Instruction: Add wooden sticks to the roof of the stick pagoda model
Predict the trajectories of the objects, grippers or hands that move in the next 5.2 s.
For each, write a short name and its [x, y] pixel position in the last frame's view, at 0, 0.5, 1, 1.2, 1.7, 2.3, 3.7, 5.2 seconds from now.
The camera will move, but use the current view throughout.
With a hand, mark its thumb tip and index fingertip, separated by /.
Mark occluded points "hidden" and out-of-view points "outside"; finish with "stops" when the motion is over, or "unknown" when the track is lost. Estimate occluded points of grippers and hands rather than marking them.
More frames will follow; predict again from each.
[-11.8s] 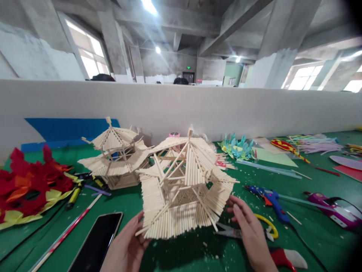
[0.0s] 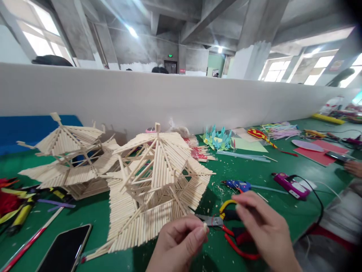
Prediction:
short wooden stick piece: [205, 226] [199, 230] [179, 187] [173, 173] [174, 170] stops
right hand: [237, 206]/[233, 199] [199, 233]/[200, 231] [186, 167]/[184, 167] [181, 167]/[179, 167] [178, 167]/[174, 166] [179, 167]/[175, 166] [176, 169]/[172, 169] [177, 168]/[170, 169]

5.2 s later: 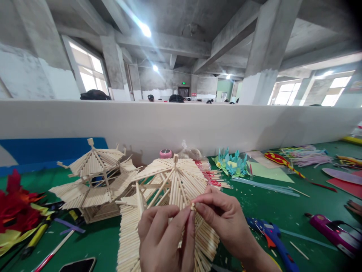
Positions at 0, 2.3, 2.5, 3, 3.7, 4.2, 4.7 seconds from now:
short wooden stick piece: [192, 206] [191, 217] [194, 212] [192, 205] stops
right hand: [196, 206]/[189, 206] [208, 221]/[200, 211] [208, 218]/[199, 208] [203, 216]/[193, 207] stops

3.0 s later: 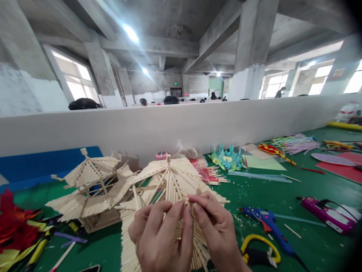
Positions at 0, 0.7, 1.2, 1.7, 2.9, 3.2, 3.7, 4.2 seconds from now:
large wooden stick pagoda with unfinished roof: [168, 198] [168, 198] [168, 198] [168, 198] [168, 198] [172, 219] [172, 222] [164, 236]
left hand: [183, 211]/[182, 204] [183, 212]/[184, 205] [184, 212]/[185, 206] [183, 211]/[185, 205] outside/[103, 266] [121, 250]/[130, 243] unknown
right hand: [197, 208]/[187, 202] [194, 209]/[185, 200] [195, 207]/[184, 201] [195, 208]/[184, 201] outside/[220, 249] [200, 270]/[199, 247] [198, 266]/[193, 245] [200, 254]/[196, 238]

